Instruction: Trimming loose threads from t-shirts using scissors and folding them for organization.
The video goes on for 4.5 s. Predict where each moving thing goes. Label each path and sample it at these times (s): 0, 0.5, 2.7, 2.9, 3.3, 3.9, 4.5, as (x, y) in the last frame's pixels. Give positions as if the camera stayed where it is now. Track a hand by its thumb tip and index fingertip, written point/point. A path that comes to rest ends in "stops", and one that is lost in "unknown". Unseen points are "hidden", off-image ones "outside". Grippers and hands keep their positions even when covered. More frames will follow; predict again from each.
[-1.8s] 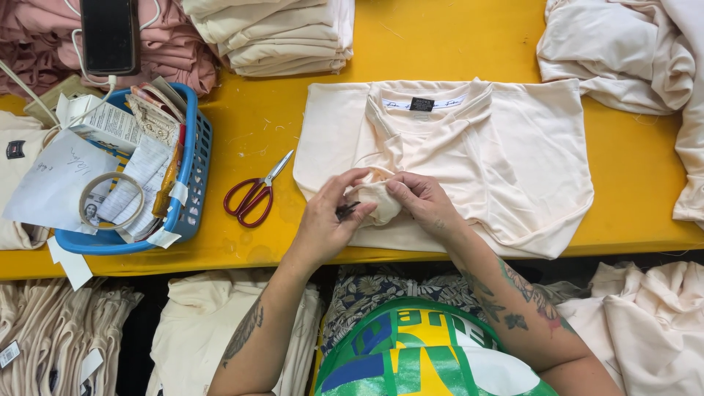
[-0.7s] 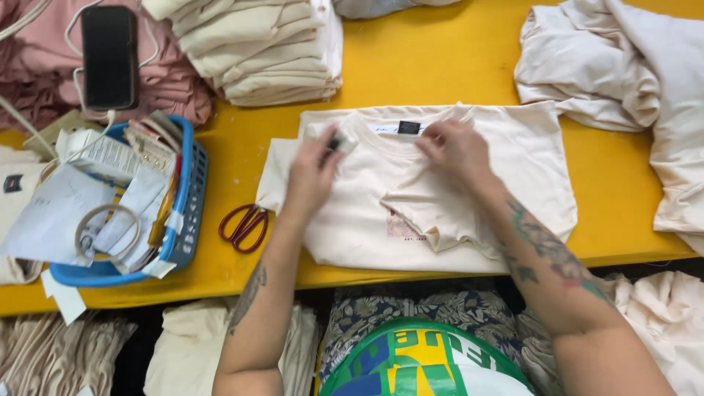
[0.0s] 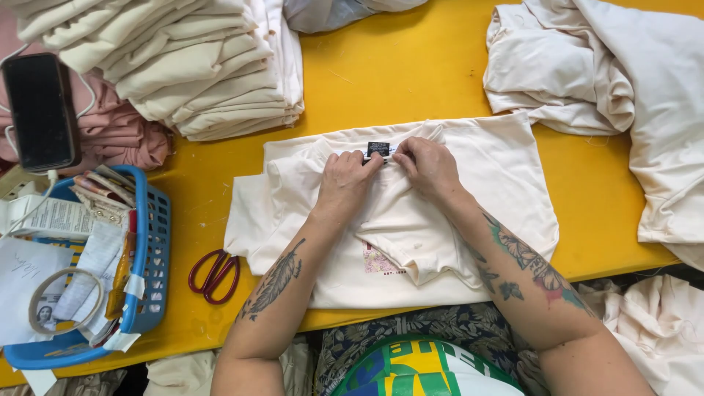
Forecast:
cream t-shirt with pink FUBU print: (401, 215) (395, 214) (428, 181) (380, 170) (386, 156) (389, 159) (382, 153)
small black thread snips: (370, 161) (324, 138) hidden (191, 212) (191, 212) (191, 212) (204, 189)
left hand: (371, 164)/(374, 159) (317, 145)/(321, 133) (209, 130)/(199, 112) (260, 201)/(257, 182) (394, 182)/(388, 171) (334, 360)/(340, 348) (209, 205)/(193, 192)
right hand: (397, 154)/(400, 156) (414, 140)/(413, 140) (653, 5)/outside (564, 158)/(565, 129) (531, 209)/(532, 198) (518, 174)/(547, 145) (511, 147)/(511, 146)

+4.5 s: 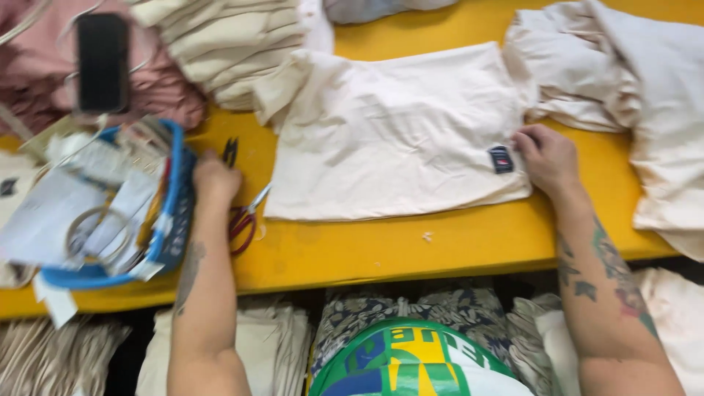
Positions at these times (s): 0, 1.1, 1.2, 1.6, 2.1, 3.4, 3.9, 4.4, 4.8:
small black thread snips: (230, 154) (488, 144) (488, 145) (486, 142) (484, 159) (289, 124) (201, 175) stops
left hand: (232, 170)/(219, 158) (482, 148)/(471, 145) (485, 149)/(473, 146) (481, 149)/(472, 145) (475, 163)/(472, 159) (295, 133)/(289, 125) (274, 223)/(272, 217) (275, 194)/(277, 197) (283, 204)/(281, 202)
right hand: (515, 134)/(515, 134) (512, 138)/(511, 138) (512, 138)/(512, 138) (515, 148)/(518, 146) (506, 157)/(507, 158) (542, 131)/(542, 129) (527, 180)/(530, 175) (509, 160)/(522, 159) (518, 151)/(523, 164)

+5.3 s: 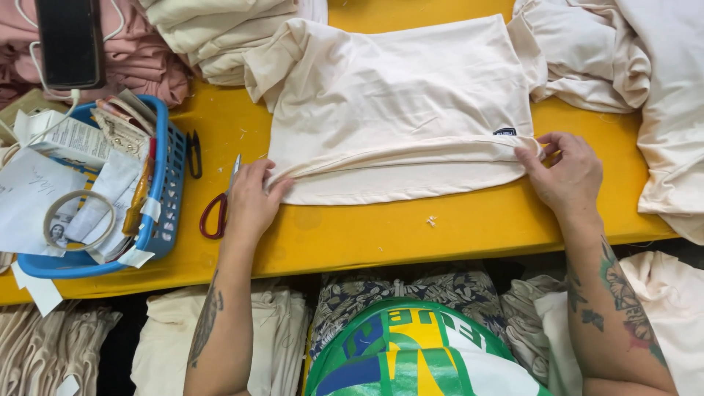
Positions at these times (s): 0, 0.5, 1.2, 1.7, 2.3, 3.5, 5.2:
cream t-shirt with pink FUBU print: (398, 112) (398, 92) (395, 86) (388, 87) (388, 90) (389, 87) (397, 89)
small black thread snips: (195, 155) (195, 155) (195, 155) (195, 155) (195, 155) hidden (257, 128)
left hand: (286, 181)/(271, 169) (232, 135)/(226, 130) (206, 132)/(219, 124) (231, 120)/(230, 113) (232, 147)/(227, 138) (340, 144)/(337, 118) (269, 130)/(261, 121)
right hand: (521, 148)/(542, 143) (569, 92)/(567, 86) (582, 76)/(569, 76) (530, 92)/(548, 55) (463, 123)/(475, 79) (456, 150)/(473, 108) (528, 114)/(542, 93)

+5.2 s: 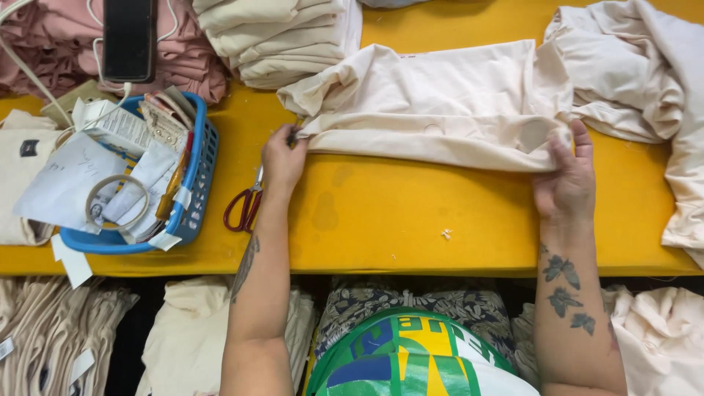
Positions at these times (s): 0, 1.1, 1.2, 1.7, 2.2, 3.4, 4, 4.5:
cream t-shirt with pink FUBU print: (429, 108) (431, 211) (426, 250) (415, 201) (412, 189) (398, 188) (391, 188) (426, 185)
small black thread snips: (293, 135) (76, 265) (132, 279) (463, 159) (514, 113) (399, 181) (293, 153) (281, 133)
left hand: (304, 138)/(297, 129) (140, 269)/(152, 243) (189, 279)/(201, 256) (465, 175)/(470, 143) (500, 120)/(518, 102) (416, 195)/(411, 164) (303, 147)/(307, 148) (290, 136)/(280, 131)
right hand: (559, 142)/(575, 122) outside/(676, 341) outside/(640, 324) (548, 154)/(571, 156) (549, 133)/(584, 124) (474, 150)/(461, 139) (462, 213)/(465, 182) (371, 148)/(377, 116)

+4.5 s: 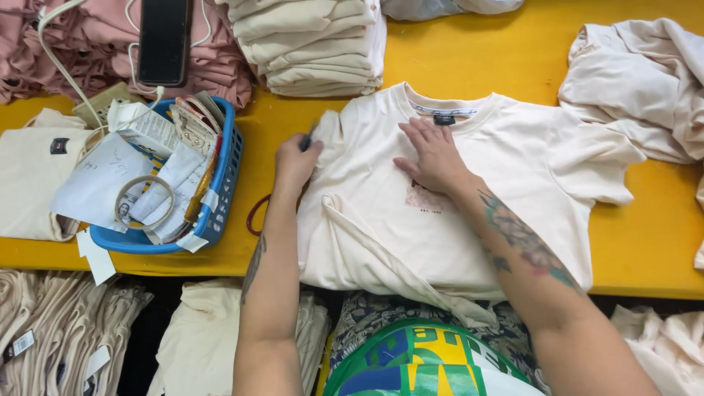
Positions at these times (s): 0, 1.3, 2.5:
cream t-shirt with pink FUBU print: (451, 198) (471, 201) (462, 191)
small black thread snips: (307, 140) (378, 122) (306, 195)
left hand: (316, 144)/(306, 137) (387, 123)/(386, 122) (321, 186)/(326, 186)
right hand: (397, 158)/(404, 126) (439, 187)/(442, 176) (388, 258)/(386, 266)

